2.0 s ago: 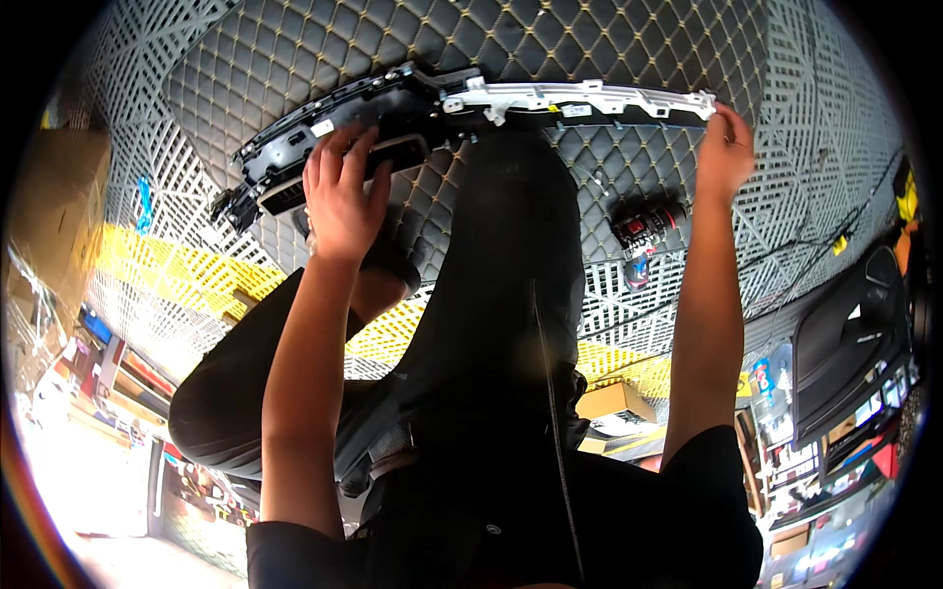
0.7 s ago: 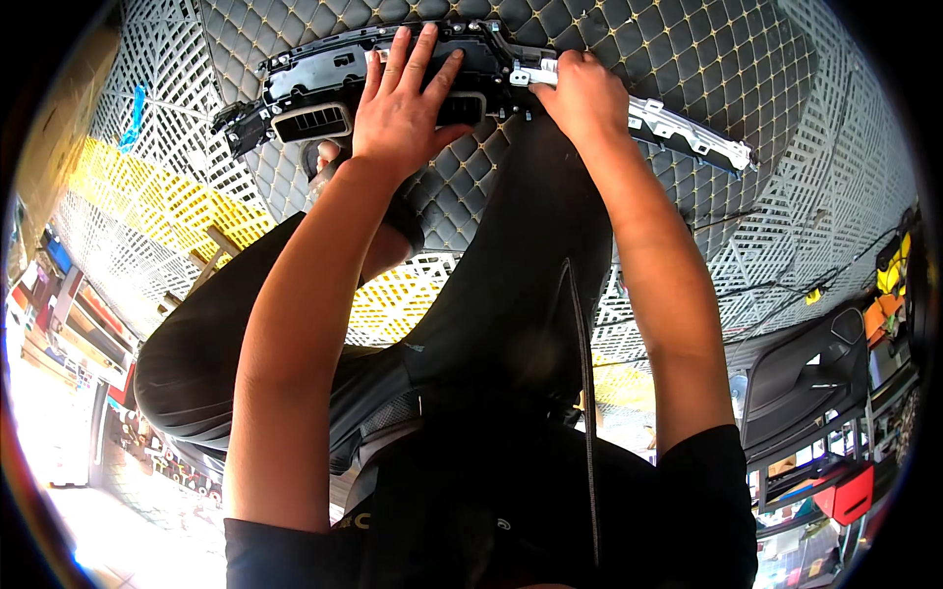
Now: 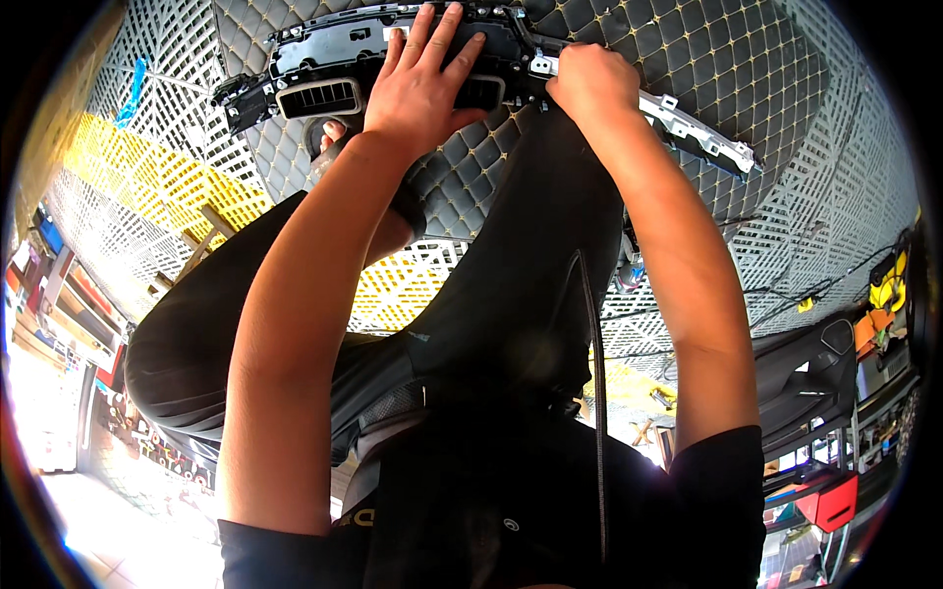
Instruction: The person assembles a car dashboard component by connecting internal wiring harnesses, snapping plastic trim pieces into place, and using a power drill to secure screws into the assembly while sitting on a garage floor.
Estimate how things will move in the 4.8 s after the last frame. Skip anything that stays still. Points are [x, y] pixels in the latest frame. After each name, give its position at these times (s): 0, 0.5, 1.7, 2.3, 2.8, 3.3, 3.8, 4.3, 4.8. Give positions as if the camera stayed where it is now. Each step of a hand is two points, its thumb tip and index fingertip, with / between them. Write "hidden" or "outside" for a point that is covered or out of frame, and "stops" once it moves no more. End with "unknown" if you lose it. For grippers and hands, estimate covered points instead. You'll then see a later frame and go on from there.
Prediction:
black dashboard vent trim panel with white strip: [510, 62] [513, 66] [520, 73] [543, 56] [542, 62] [535, 67] [511, 73] [518, 83] [524, 93]
small white plastic clip: hidden hidden hidden hidden hidden hidden hidden [649, 186] [564, 98]
left hand: [475, 102]/[476, 38] [483, 102]/[488, 27] [465, 73]/[487, 24] [541, 61]/[560, 44] [533, 54]/[555, 46] [530, 60]/[567, 41] [499, 54]/[521, 9] [517, 80]/[529, 53] [537, 112]/[545, 90]
right hand: [563, 83]/[572, 74] [578, 93]/[599, 55] [613, 176]/[632, 159] [613, 188]/[638, 173] [612, 190]/[637, 173] [613, 188]/[637, 173] [614, 190]/[637, 170] [623, 187]/[642, 179] [575, 112]/[581, 95]

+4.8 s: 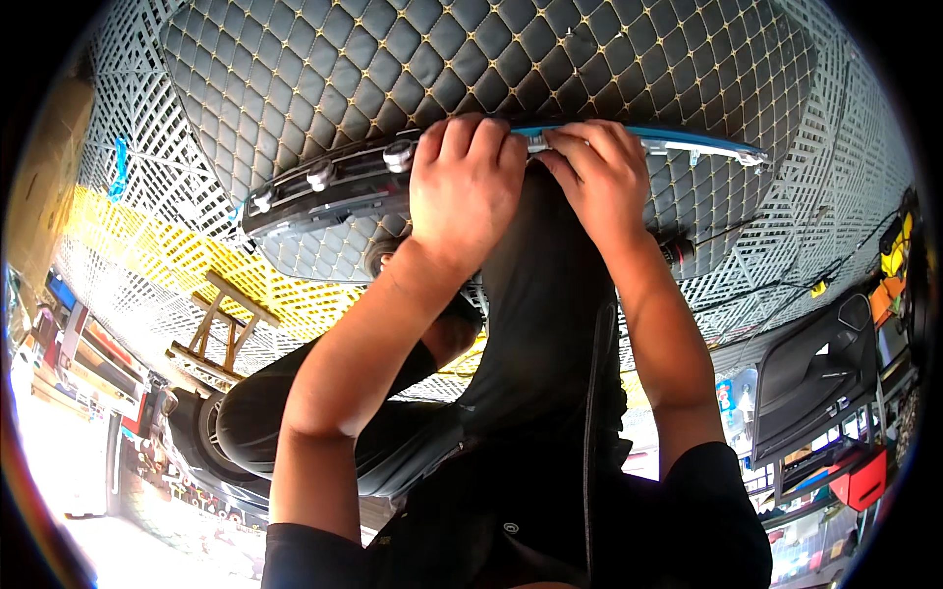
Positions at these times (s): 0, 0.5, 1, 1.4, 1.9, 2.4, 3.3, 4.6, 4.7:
small white plastic clip: [536, 141] [542, 154] [544, 156] [545, 158] [547, 161] [549, 164] hidden hidden hidden
left hand: [509, 162]/[513, 140] [514, 172]/[535, 150] [519, 171]/[535, 148] [536, 177]/[533, 165] [536, 178]/[530, 171] [529, 176]/[521, 167] [527, 158]/[525, 143] [531, 144]/[527, 137] [531, 142]/[525, 133]
right hand: [551, 154]/[554, 137] [549, 162]/[555, 151] [543, 166]/[555, 147] [557, 154]/[565, 134] [566, 144]/[568, 153] [546, 146]/[545, 152] [655, 276]/[656, 267] [560, 123]/[559, 127] [559, 123]/[558, 127]

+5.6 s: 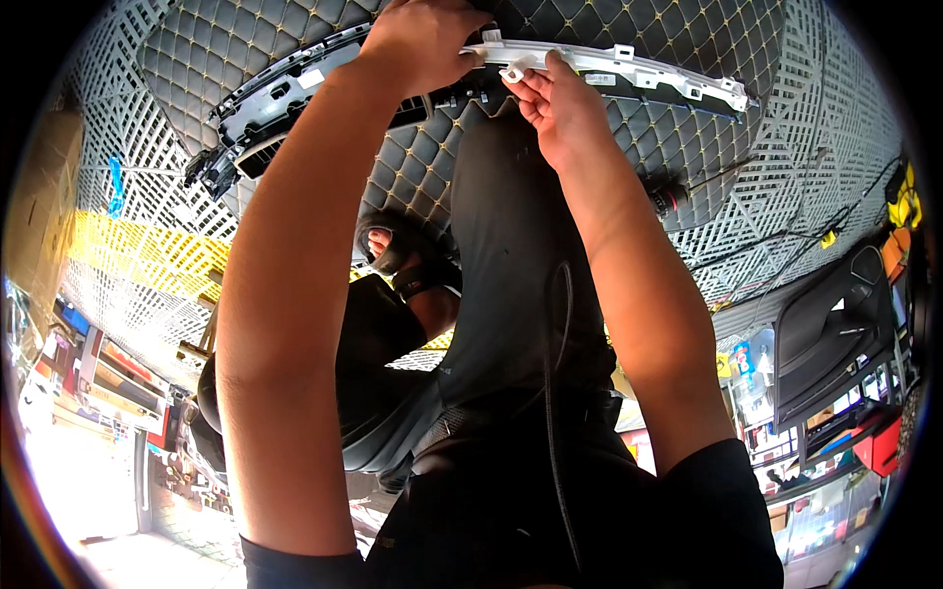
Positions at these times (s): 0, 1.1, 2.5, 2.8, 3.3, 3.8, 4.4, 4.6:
black dashboard vent trim panel with white strip: [457, 71] [454, 74] [447, 80] [451, 78] [426, 41] [422, 30] [465, 78] [443, 87]
left hand: [469, 61]/[482, 21] [477, 55]/[484, 29] [475, 52]/[471, 38] [488, 52]/[478, 43] [503, 18]/[497, 13] [493, 35]/[493, 28] [480, 55]/[484, 47] [495, 55]/[503, 47]
right hand: [551, 57]/[532, 64] [542, 76]/[552, 71] [453, 74]/[518, 46] [465, 77]/[525, 42] [469, 72]/[497, 41] [477, 65]/[514, 34] [569, 81]/[581, 50] [640, 209]/[645, 192]

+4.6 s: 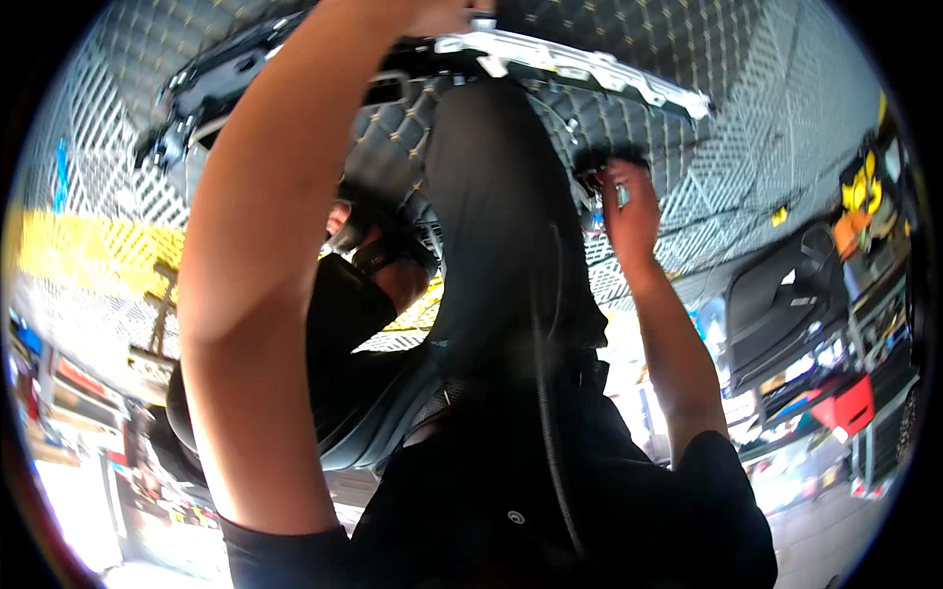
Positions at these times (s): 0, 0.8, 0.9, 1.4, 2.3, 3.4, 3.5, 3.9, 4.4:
black dashboard vent trim panel with white strip: [424, 52] [373, 78] [338, 97] [359, 340] [501, 525] [491, 498] [466, 509] [352, 533] [322, 508]
small white plastic clip: [622, 193] [588, 243] [584, 249] [564, 278] hidden [513, 470] [501, 482] [415, 515] [387, 492]
left hand: [484, 25]/[489, 18] [350, 68]/[352, 26] [324, 84]/[320, 36] [305, 429]/[247, 454] [507, 475]/[482, 540] [512, 533]/[519, 534] [495, 537]/[457, 543] [390, 561]/[295, 556] [360, 535]/[238, 529]
right hand: [606, 183]/[612, 167] [467, 273]/[470, 269] [461, 269]/[466, 266] [561, 276]/[572, 261] [566, 564]/[592, 557] [501, 472]/[529, 470] [493, 482]/[513, 483] [430, 511]/[431, 515] [407, 488]/[406, 489]

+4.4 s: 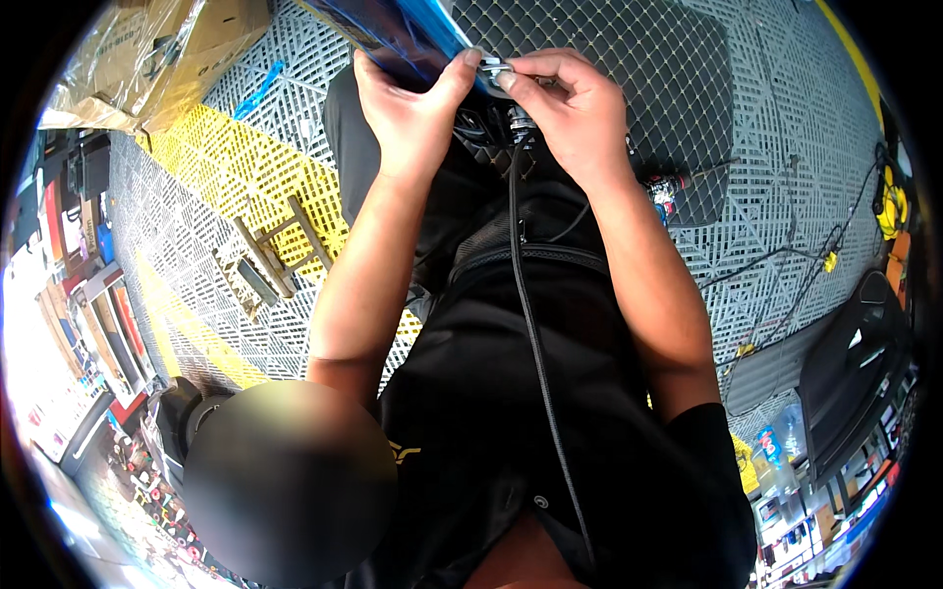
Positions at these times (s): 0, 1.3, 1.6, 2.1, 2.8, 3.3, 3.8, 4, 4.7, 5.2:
black dashboard vent trim panel with white strip: [449, 74] [500, 37] [498, 30] [455, 58] [445, 56] [422, 118] [403, 127] [401, 120] [383, 85] [410, 78]
small white plastic clip: [497, 71] hidden hidden [516, 66] hidden hidden hidden hidden hidden [842, 487]
left hand: [476, 55]/[412, 34] [533, 61]/[460, 30] [527, 57]/[455, 27] [456, 8]/outside outside [213, 58]/[350, 17] [153, 96]/[181, 20] [141, 88]/outside [138, 60]/outside [153, 29]/outside
right hand: [508, 80]/[509, 68] [562, 67]/[574, 60] [555, 60]/[564, 53] [504, 77]/[529, 61] [482, 89]/[499, 36] [421, 177]/[428, 106] [398, 182]/[403, 112] [468, 169]/[469, 133] [661, 129]/[644, 96] [814, 387]/[793, 370]

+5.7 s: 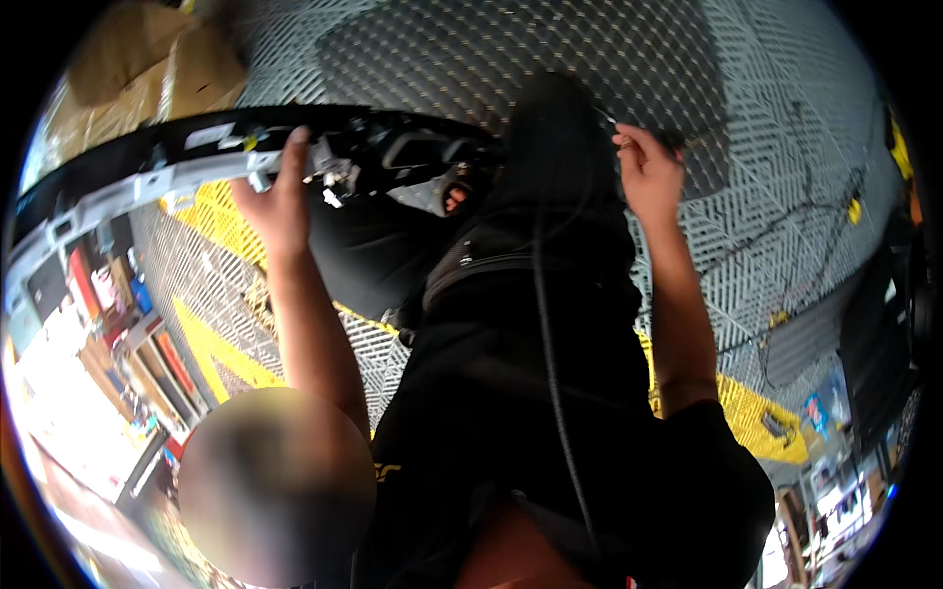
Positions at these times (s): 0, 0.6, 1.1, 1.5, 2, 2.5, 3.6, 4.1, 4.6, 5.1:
black dashboard vent trim panel with white strip: [332, 147] [299, 165] [280, 190] [272, 230] [258, 236] [269, 233] [272, 189] [299, 196] [300, 214] [307, 221]
left hand: [298, 135]/[272, 121] [246, 167]/[242, 170] [219, 234]/[212, 237] [230, 292]/[235, 274] [231, 291]/[237, 284] [249, 285]/[248, 287] [266, 239]/[238, 224] [300, 245]/[283, 236] [304, 255]/[297, 255] [318, 263]/[309, 259]
right hand: [627, 143]/[622, 129] [603, 145]/[605, 132] [594, 91]/[591, 88] outside [258, 128]/[256, 129] [268, 138]/[271, 140] [266, 122]/[281, 119] [281, 126]/[300, 118] [285, 137]/[295, 128] [290, 145]/[297, 135]

